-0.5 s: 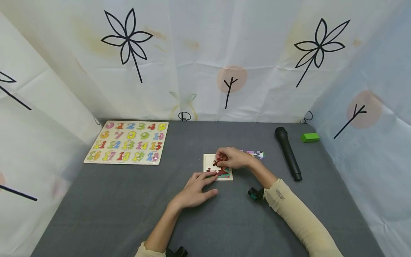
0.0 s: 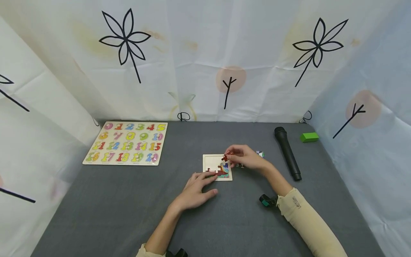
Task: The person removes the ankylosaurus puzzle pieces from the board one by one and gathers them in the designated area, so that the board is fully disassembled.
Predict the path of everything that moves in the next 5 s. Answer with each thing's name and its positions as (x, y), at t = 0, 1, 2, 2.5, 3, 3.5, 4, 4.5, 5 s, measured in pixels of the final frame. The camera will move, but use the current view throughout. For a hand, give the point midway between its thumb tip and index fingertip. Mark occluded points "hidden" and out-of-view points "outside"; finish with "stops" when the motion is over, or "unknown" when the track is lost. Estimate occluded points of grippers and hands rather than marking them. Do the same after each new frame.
dark red jigsaw piece: (225, 158) (251, 157) hidden hidden hidden hidden hidden hidden (251, 164)
purple and orange jigsaw piece: (225, 166) (225, 166) (225, 166) (224, 165) (224, 164) (224, 165) (223, 163) (239, 166) (261, 163)
right hand: (226, 157) (250, 161) (220, 165) (220, 168) (220, 168) (220, 169) (222, 165) (237, 165) (259, 161)

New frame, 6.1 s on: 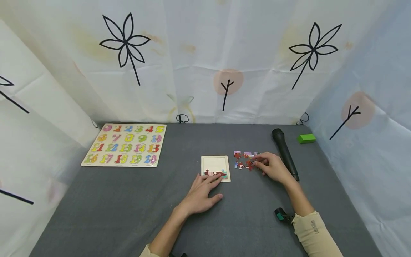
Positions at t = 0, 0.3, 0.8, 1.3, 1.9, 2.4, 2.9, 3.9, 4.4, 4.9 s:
left hand: (221, 187) (219, 189) (213, 192) (210, 194) (216, 196) unknown
right hand: (253, 162) (238, 163) (211, 173) (205, 174) stops

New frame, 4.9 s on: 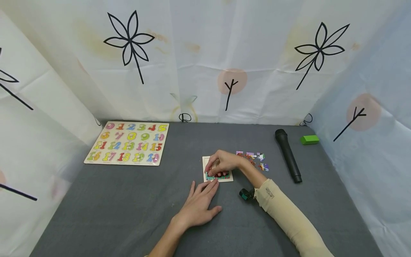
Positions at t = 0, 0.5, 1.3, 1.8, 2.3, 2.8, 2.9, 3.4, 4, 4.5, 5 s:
brown and green corner jigsaw piece: (210, 175) (213, 175) (208, 172) (231, 168) (243, 176) stops
red and green edge jigsaw piece: (219, 175) (219, 175) (219, 175) (219, 175) (219, 175) (219, 175) (219, 175) (219, 175) (219, 175) (219, 175) (210, 172)
teal and red corner jigsaw piece: (226, 176) (226, 176) (226, 176) (226, 176) (226, 176) (226, 176) (226, 176) (226, 176) (222, 173) (222, 173) (217, 172)
right hand: (207, 174) (209, 174) (205, 170) (229, 167) (240, 175) (239, 175) (238, 174) (218, 168) (215, 168) (217, 167) (217, 166)

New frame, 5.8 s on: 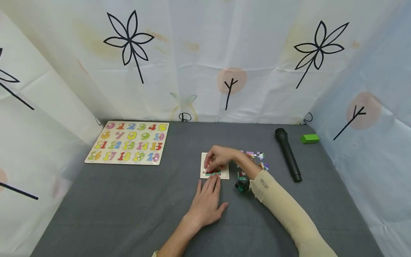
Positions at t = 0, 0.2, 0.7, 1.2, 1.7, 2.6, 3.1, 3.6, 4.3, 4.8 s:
red and green edge jigsaw piece: (210, 172) (210, 172) (210, 172) (210, 171) (211, 168) (210, 163) (224, 161) (242, 169) (254, 176) hidden
left hand: (223, 191) (223, 191) (223, 192) (223, 192) (223, 192) (222, 192) (223, 191) (221, 189) (220, 189) (213, 187)
right hand: (205, 171) (204, 172) (206, 172) (205, 170) (208, 169) (208, 164) (222, 160) (239, 166) (253, 175) (241, 175)

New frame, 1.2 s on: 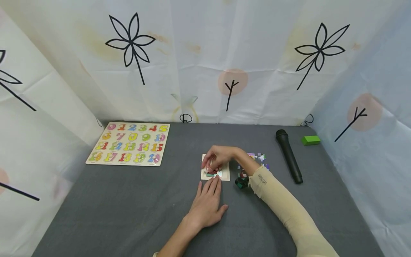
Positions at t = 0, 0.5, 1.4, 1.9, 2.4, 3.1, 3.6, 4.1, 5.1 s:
red and green edge jigsaw piece: (211, 172) (212, 170) (210, 164) (224, 162) (242, 170) (255, 177) hidden hidden hidden
left hand: (224, 193) (224, 194) (223, 193) (224, 192) (222, 190) (221, 190) (213, 189) (210, 187) (207, 187)
right hand: (205, 171) (208, 170) (208, 165) (223, 161) (240, 168) (254, 176) (241, 176) (217, 173) (221, 170)

